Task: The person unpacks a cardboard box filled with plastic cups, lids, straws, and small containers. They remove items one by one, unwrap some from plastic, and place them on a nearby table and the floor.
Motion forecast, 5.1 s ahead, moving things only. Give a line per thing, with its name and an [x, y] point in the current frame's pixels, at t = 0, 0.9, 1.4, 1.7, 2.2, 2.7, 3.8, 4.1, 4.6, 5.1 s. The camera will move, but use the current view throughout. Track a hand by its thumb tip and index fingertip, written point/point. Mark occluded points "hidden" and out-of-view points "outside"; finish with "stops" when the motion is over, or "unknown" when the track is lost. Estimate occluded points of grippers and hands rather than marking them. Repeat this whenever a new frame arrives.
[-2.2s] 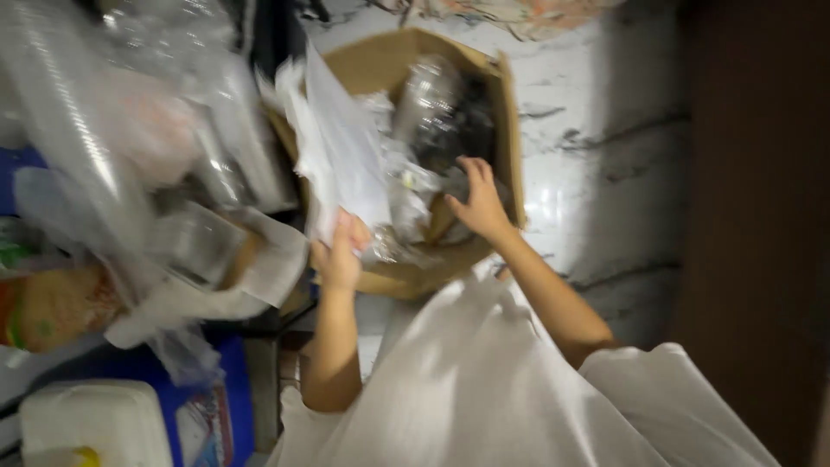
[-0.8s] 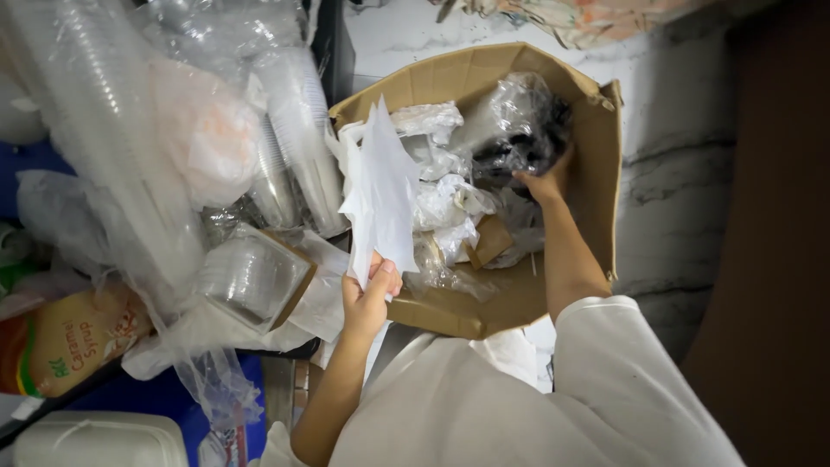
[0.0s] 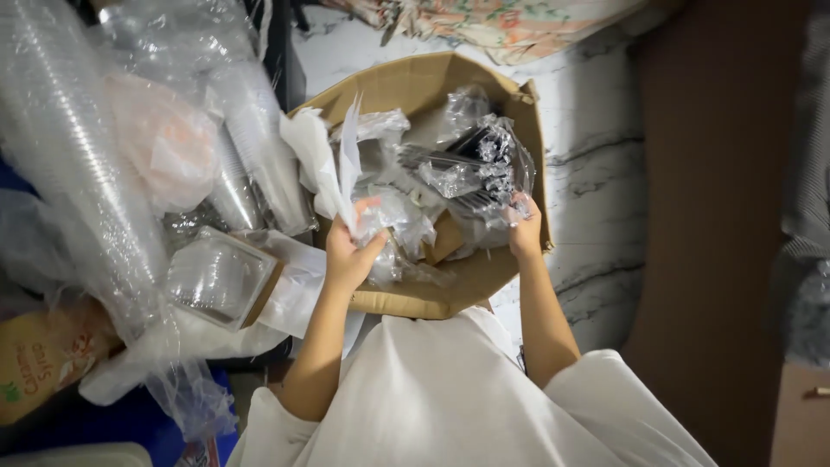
flat white plastic bags: [332, 162] [345, 217] [469, 235] [603, 229] outside [706, 229] [374, 221] [321, 196] [318, 178] [326, 186]
large bundle of wrapped black straws: [473, 169] [433, 232] [583, 261] [754, 325] outside outside hidden hidden hidden hidden
left hand: [385, 235]/[370, 210] [414, 273]/[389, 258] [529, 304]/[517, 281] [665, 327]/[672, 309] [789, 307]/[784, 294] [706, 285]/[699, 273] [368, 272]/[371, 297] [331, 246]/[339, 270] [327, 224]/[334, 246] [334, 233]/[340, 251]
right hand: [506, 207]/[513, 200] [438, 307]/[460, 241] [548, 292]/[624, 272] [663, 345]/[714, 325] outside outside/[812, 292] [496, 254]/[499, 240] [424, 227]/[424, 214] [400, 184]/[410, 160] [443, 146]/[465, 148]

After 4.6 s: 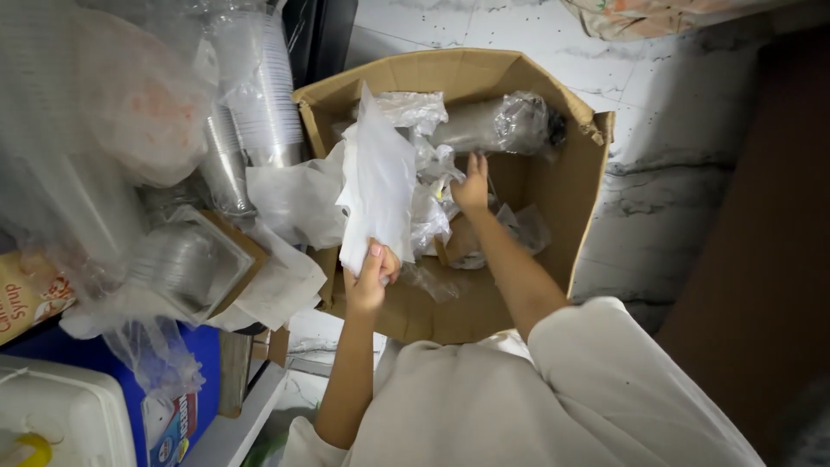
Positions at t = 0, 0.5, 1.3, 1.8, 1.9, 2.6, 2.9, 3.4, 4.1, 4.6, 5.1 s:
flat white plastic bags: [376, 184] [383, 195] [417, 198] [594, 403] [604, 463] outside outside outside outside outside outside
small pack of wrapped black straws: [534, 126] [534, 126] [523, 233] outside outside outside outside outside outside outside outside
left hand: [376, 244]/[379, 269] [383, 254]/[384, 276] [431, 265]/[416, 268] outside outside outside outside outside outside outside outside
right hand: [456, 176]/[474, 151] [517, 143]/[541, 150] [504, 240]/[516, 235] outside outside outside outside outside outside outside outside

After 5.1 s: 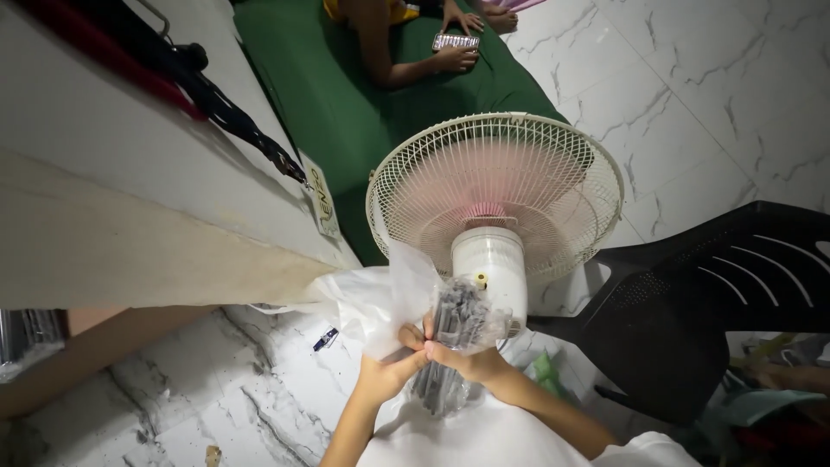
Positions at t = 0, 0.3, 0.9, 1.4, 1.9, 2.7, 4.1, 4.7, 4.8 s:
flat white plastic bags: [376, 298] [379, 297] [379, 304] [374, 309] [376, 310] [372, 312] [381, 342] [383, 358] [381, 351]
small pack of wrapped black straws: [456, 337] [461, 338] [460, 342] [455, 348] [458, 345] [457, 346] [473, 359] [502, 354] [500, 348]
left hand: [431, 354]/[419, 353] [435, 356]/[423, 354] [433, 359]/[422, 357] [429, 362]/[419, 360] [431, 362]/[421, 358] [430, 362]/[420, 360] [447, 381]/[436, 373] [460, 372]/[451, 376] [458, 367]/[450, 371]
right hand: [428, 348]/[433, 334] [434, 349]/[437, 333] [432, 353]/[435, 337] [427, 356]/[430, 341] [431, 356]/[433, 341] [428, 356]/[431, 340] [438, 382]/[441, 365] [464, 380]/[466, 372] [459, 376]/[461, 364]

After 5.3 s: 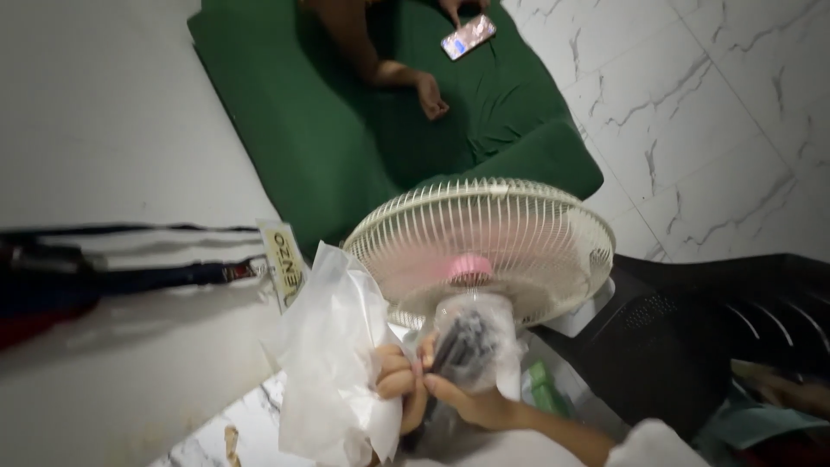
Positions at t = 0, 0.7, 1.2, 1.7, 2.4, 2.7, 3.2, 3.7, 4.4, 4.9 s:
flat white plastic bags: [337, 357] [359, 355] [386, 352] [367, 395] outside outside outside outside outside outside
small pack of wrapped black straws: [467, 348] [514, 369] [528, 347] [503, 337] [580, 331] [589, 338] [544, 334] [566, 287] [570, 291] [537, 325]
left hand: [419, 363]/[411, 366] [405, 355]/[394, 351] [442, 344]/[435, 346] [473, 369]/[471, 380] [594, 427]/[609, 454] [601, 427]/[598, 430] [607, 418]/[603, 406] [626, 363]/[630, 354] [616, 406]/[611, 403] [574, 454]/[561, 466]
right hand: [428, 381]/[427, 361] [472, 386]/[474, 366] [488, 365]/[487, 347] [467, 382]/[459, 357] [551, 385]/[562, 349] [640, 424]/[614, 303] [626, 416]/[546, 289] [618, 347]/[591, 315] [617, 353]/[605, 327] [561, 398]/[537, 368]

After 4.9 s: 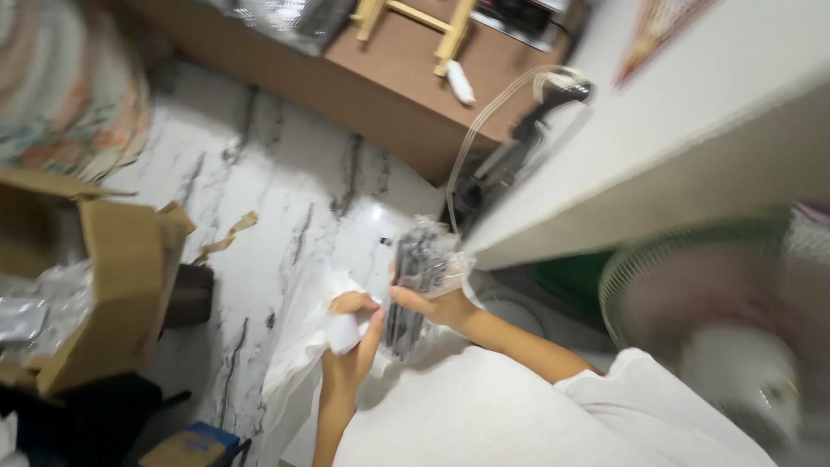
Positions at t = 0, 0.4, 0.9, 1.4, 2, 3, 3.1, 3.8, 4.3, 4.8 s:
flat white plastic bags: [311, 337] [249, 349] [144, 310] [148, 200] [145, 193] [126, 383] [91, 410] outside outside outside
small pack of wrapped black straws: [420, 279] [344, 272] [197, 226] [163, 117] [171, 67] [55, 205] [55, 205] hidden hidden hidden
sleeve of clear plastic cups: hidden hidden [150, 338] [150, 338] [150, 338] [150, 338] [150, 338] [150, 338] [142, 344] [120, 338]
left hand: [379, 314]/[370, 307] [313, 306]/[304, 303] [185, 277]/[178, 275] [185, 215]/[186, 219] [181, 203]/[185, 211] [154, 361]/[167, 361] [134, 389]/[150, 393] outside outside [74, 466]/outside
right hand: [393, 293]/[395, 275] [326, 282]/[324, 263] [210, 224]/[212, 203] [258, 94]/[262, 91] [268, 44]/[336, 40] [203, 15]/outside [141, 122]/[135, 81] [159, 329]/[146, 287] [149, 325]/[147, 315] [90, 277]/[95, 286]

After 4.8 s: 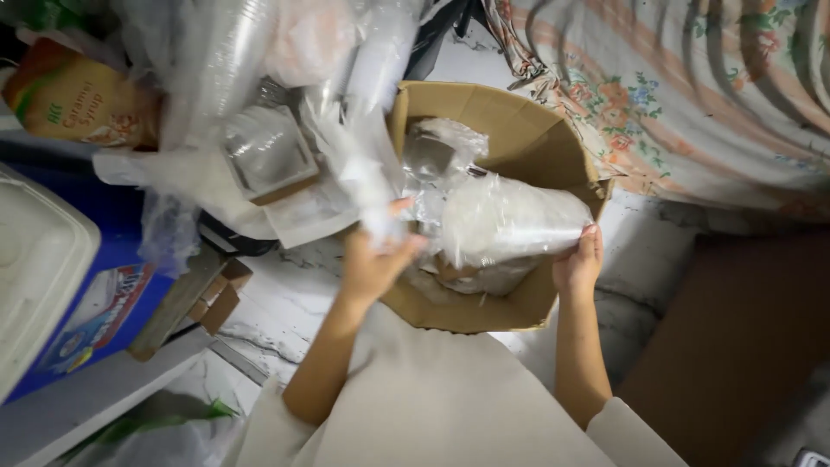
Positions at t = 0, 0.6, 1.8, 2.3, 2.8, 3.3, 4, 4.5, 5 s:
flat white plastic bags: [363, 182] [298, 230] [18, 176] [236, 162] [264, 145] [362, 161] [374, 134] [344, 95] [332, 104]
sleeve of clear plastic cups: [512, 221] [493, 233] hidden hidden hidden hidden hidden hidden hidden
crumpled white plastic bag: [428, 208] [428, 208] [428, 208] [428, 208] [420, 208] [413, 254] [430, 232] [447, 209] [450, 222]
left hand: [420, 241]/[408, 204] [287, 260]/[326, 230] [69, 221]/[83, 203] [253, 239]/[266, 235] [235, 204]/[238, 162] [412, 233]/[421, 210] [387, 164]/[392, 145] [353, 126]/[357, 115] [332, 140]/[329, 139]
right hand: [593, 229]/[579, 218] [511, 234]/[506, 197] [307, 14]/outside [434, 232]/[442, 226] [415, 215]/[431, 203] [431, 254]/[453, 240] [468, 284]/[479, 258] [507, 268]/[500, 262] [542, 275]/[553, 262]

